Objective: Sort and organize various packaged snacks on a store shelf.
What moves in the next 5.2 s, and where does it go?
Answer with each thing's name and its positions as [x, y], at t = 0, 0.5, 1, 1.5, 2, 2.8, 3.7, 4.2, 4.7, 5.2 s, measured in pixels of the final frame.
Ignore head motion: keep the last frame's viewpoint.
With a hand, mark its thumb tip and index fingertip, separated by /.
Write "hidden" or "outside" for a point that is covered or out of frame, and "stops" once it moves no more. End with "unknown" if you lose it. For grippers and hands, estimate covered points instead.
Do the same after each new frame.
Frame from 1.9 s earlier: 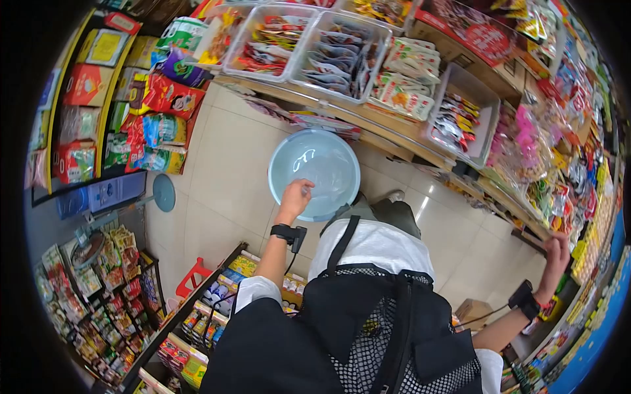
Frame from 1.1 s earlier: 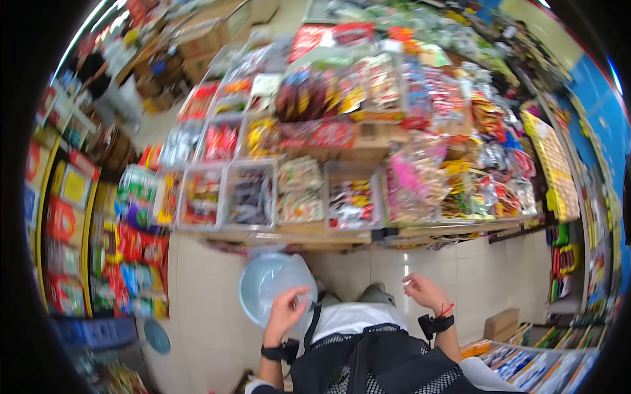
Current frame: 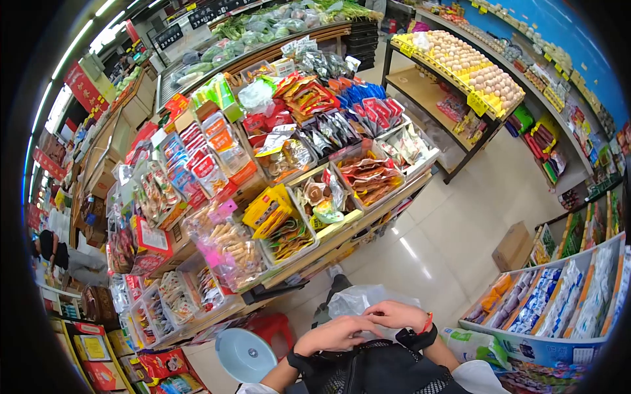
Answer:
clear plastic bag: [363, 300] [378, 218] [411, 201] [413, 215] [393, 231] [332, 242] [319, 248] [328, 227] [359, 193] [368, 175]
bunch of red and yellow snack packets: [370, 177] [370, 177] [370, 177] [370, 177] [370, 177] [360, 173] [356, 157] [390, 124] [371, 163] [381, 177]
left hand: [362, 341]/[381, 335] [387, 247]/[399, 235] [427, 224]/[429, 210] [403, 244]/[377, 238] [373, 245]/[368, 250] [312, 252]/[304, 256] [301, 254]/[295, 258] [301, 228]/[299, 224] [330, 179]/[318, 176] [338, 162]/[320, 161]
right hand: [368, 320]/[362, 316] [391, 252]/[388, 248] [428, 226]/[429, 230] [437, 213]/[442, 202] [404, 182]/[388, 151] [371, 195]/[344, 163] [359, 169]/[351, 145] [395, 118]/[388, 112] [389, 156]/[364, 147] [400, 191]/[379, 176]

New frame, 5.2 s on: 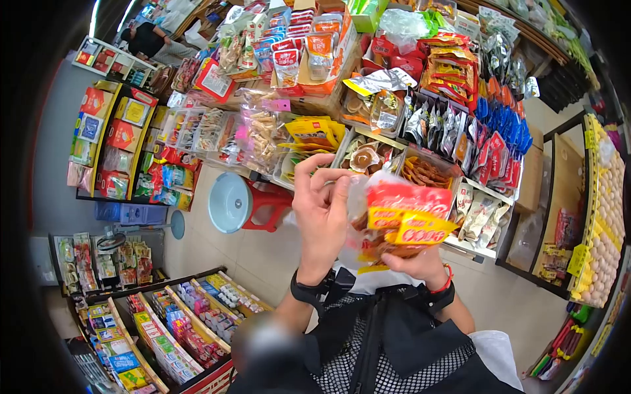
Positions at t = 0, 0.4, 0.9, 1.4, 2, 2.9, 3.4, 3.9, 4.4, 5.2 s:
clear plastic bag: [355, 222] [295, 217] [271, 216] [249, 225] [245, 204] [257, 216] [267, 236] [274, 238] [287, 252] [291, 240]
bunch of red and yellow snack packets: [404, 222] [373, 245] [341, 247] [269, 232] [288, 215] [299, 219] [281, 241] [281, 241] [289, 254] [296, 244]
left hand: [346, 179]/[331, 160] [362, 210]/[367, 195] [322, 226]/[331, 215] [297, 256]/[304, 248] [267, 246]/[256, 219] [258, 245]/[262, 246] [242, 245]/[245, 249] [250, 233]/[251, 236] [280, 243]/[272, 242] [255, 233]/[255, 252]
right hand: [383, 260]/[389, 224] [363, 273]/[368, 228] [328, 260]/[336, 222] [276, 259]/[268, 241] [279, 244]/[284, 219] [308, 209]/[299, 206] [294, 219]/[292, 219] [290, 246]/[310, 245] [398, 225]/[410, 201] [411, 200]/[423, 173]

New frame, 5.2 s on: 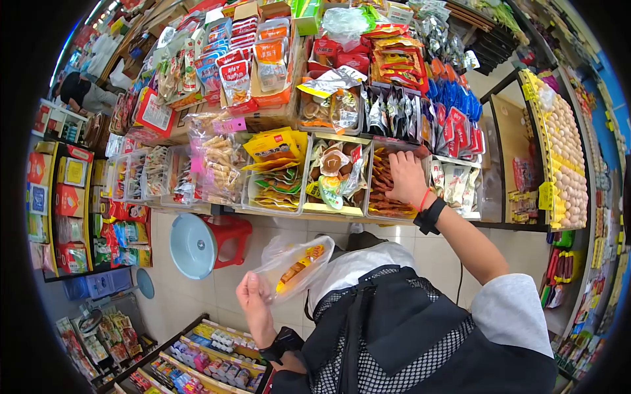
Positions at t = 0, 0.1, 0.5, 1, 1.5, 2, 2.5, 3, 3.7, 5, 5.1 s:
clear plastic bag: [293, 266] [292, 266] [292, 257] [298, 257] [296, 261] [295, 256] [291, 253] [307, 245] [333, 229] [431, 49] [424, 83]
bunch of red and yellow snack packets: [300, 268] [299, 266] [299, 255] [304, 257] [299, 262] [300, 255] [295, 251] [311, 244] [337, 230] [428, 50] [426, 89]
bunch of yellow snack packets: [386, 177] [386, 177] [386, 177] [389, 181] [382, 175] [383, 182] [380, 178] [382, 177] [430, 159] [488, 149] [487, 149]
left hand: [252, 271]/[259, 291] [247, 276]/[257, 295] [249, 274]/[261, 290] [260, 273]/[274, 290] [260, 272]/[273, 290] [260, 267]/[275, 284] [262, 260]/[274, 276] [277, 253]/[290, 270] [286, 233]/[299, 252] [420, 34]/[405, 56] [421, 77]/[408, 92]
right hand: [389, 190]/[394, 161] [388, 191]/[393, 164] [387, 195]/[390, 168] [382, 196]/[384, 165] [385, 184]/[387, 152] [389, 196]/[386, 162] [390, 193]/[387, 162] [388, 190]/[391, 158] [428, 157]/[425, 143] [497, 155]/[471, 138] [495, 156]/[467, 140]

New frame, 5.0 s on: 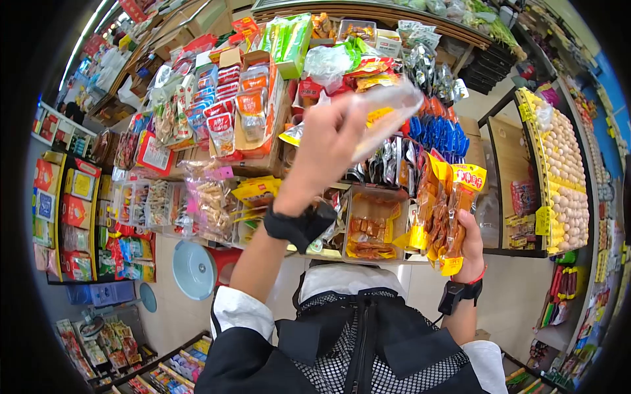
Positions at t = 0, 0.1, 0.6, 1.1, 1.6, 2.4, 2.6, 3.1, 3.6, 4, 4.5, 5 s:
clear plastic bag: [380, 116] [379, 147] [358, 150] [336, 162] [327, 158] [355, 209] [358, 243] [302, 303] [260, 310] [230, 300] [218, 297] [216, 298]
bunch of red and yellow snack packets: [377, 118] [381, 154] [350, 144] [325, 168] [317, 156] hidden hidden hidden hidden hidden hidden hidden
bunch of yellow snack packets: [446, 212] [445, 213] [389, 247] [384, 207] [361, 226] [361, 219] [360, 251] [304, 314] [264, 318] [234, 312] [219, 306] [216, 308]
small bunch of yellow snack packets: [371, 238] [371, 238] [371, 238] [371, 238] [371, 238] [371, 238] [371, 238] [371, 238] [371, 238] [367, 237] [373, 230] [368, 225]
left hand: [365, 103]/[354, 125] [374, 143]/[365, 157] [375, 158]/[365, 164] [352, 203]/[351, 199] [369, 176]/[379, 164] [331, 168]/[356, 151] [307, 224]/[335, 202] [235, 301]/[235, 300] [209, 308]/[211, 307] [197, 300]/[201, 301] [192, 290]/[195, 291] [192, 290]/[195, 291]
right hand: [461, 213]/[439, 191] [458, 214]/[435, 193] [396, 246]/[378, 229] [387, 200]/[374, 192] [344, 214]/[348, 190] [356, 224]/[373, 185] [362, 232]/[381, 206] [358, 346]/[326, 308] [373, 257]/[369, 219] [369, 250]/[365, 216] [364, 255]/[373, 229] [368, 232]/[366, 214]

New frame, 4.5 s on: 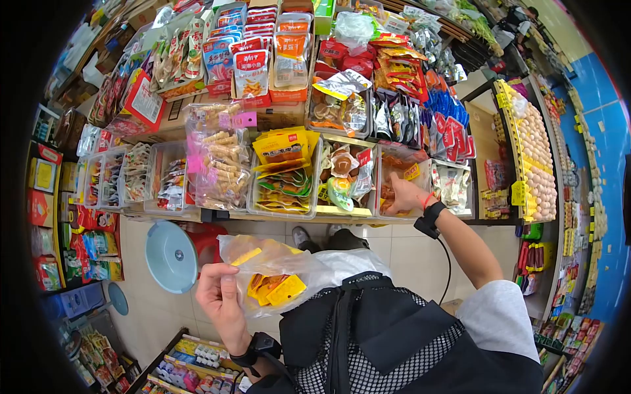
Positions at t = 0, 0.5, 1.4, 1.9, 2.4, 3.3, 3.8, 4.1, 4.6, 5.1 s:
clear plastic bag: [271, 273] [275, 273] [265, 285] [284, 261] [313, 245] [351, 261] [323, 266] [289, 298] [193, 328] [165, 324]
bunch of yellow snack packets: [274, 286] [278, 288] [268, 296] [284, 271] hidden hidden hidden hidden hidden hidden
small bunch of yellow snack packets: [396, 189] [392, 184] [394, 182] [434, 173] [331, 255] [360, 265] [333, 267] [293, 296] [203, 323] [172, 320]
left hand: [228, 271]/[231, 272] [234, 269]/[237, 270] [223, 273]/[225, 274] [227, 248]/[227, 246] [285, 232]/[287, 215] [319, 269]/[318, 253] [327, 275]/[326, 259] [249, 311]/[247, 296] [158, 339]/[157, 327] [148, 335]/[152, 330]
right hand: [390, 214]/[395, 189] [391, 191]/[390, 173] [393, 199]/[393, 175] [429, 190]/[424, 167] [356, 281]/[328, 259] [392, 279]/[347, 246] [345, 269]/[324, 250] [334, 310]/[292, 275] [234, 305]/[224, 302] [185, 308]/[177, 310]

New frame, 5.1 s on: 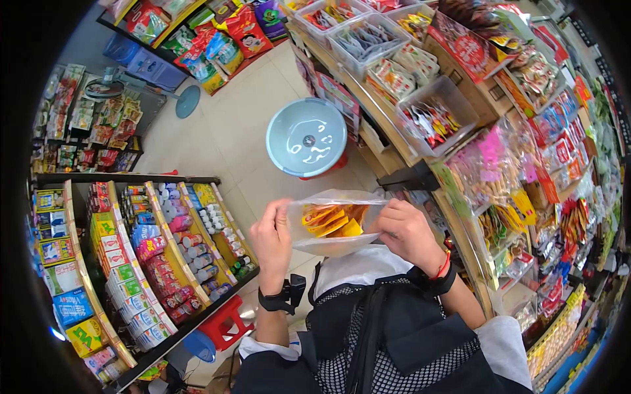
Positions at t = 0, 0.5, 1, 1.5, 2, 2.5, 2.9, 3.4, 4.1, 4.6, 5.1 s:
clear plastic bag: [333, 223] [309, 174] [289, 140] [304, 142] [314, 149] [308, 139] stops
small bunch of yellow snack packets: [333, 221] [312, 182] [288, 148] [303, 150] [315, 148] [308, 137] [306, 141] stops
yellow dried tofu packet: hidden hidden hidden hidden hidden [304, 152] [310, 152] [315, 161] [325, 163] [263, 127] [257, 164]
yellow dried tofu packet: hidden hidden hidden hidden hidden [307, 152] [312, 152] [320, 160] [329, 166] [270, 145] [285, 192]
left hand: [283, 205]/[287, 202] [263, 151]/[269, 156] [255, 108]/[259, 110] [289, 112]/[289, 116] [308, 145]/[309, 142] [294, 127]/[296, 126] [297, 139]/[298, 135] [305, 146]/[305, 140] [299, 149]/[301, 143] [253, 144]/[268, 134] [243, 186]/[270, 157]
right hand: [383, 236]/[379, 232] [354, 173]/[351, 167] [305, 146]/[304, 141] [311, 153]/[312, 149] [319, 153]/[327, 150] [303, 145]/[310, 142] [306, 148]/[311, 149] [317, 157]/[321, 158] [329, 169]/[330, 170] [264, 156]/[274, 154] [273, 206]/[283, 203]

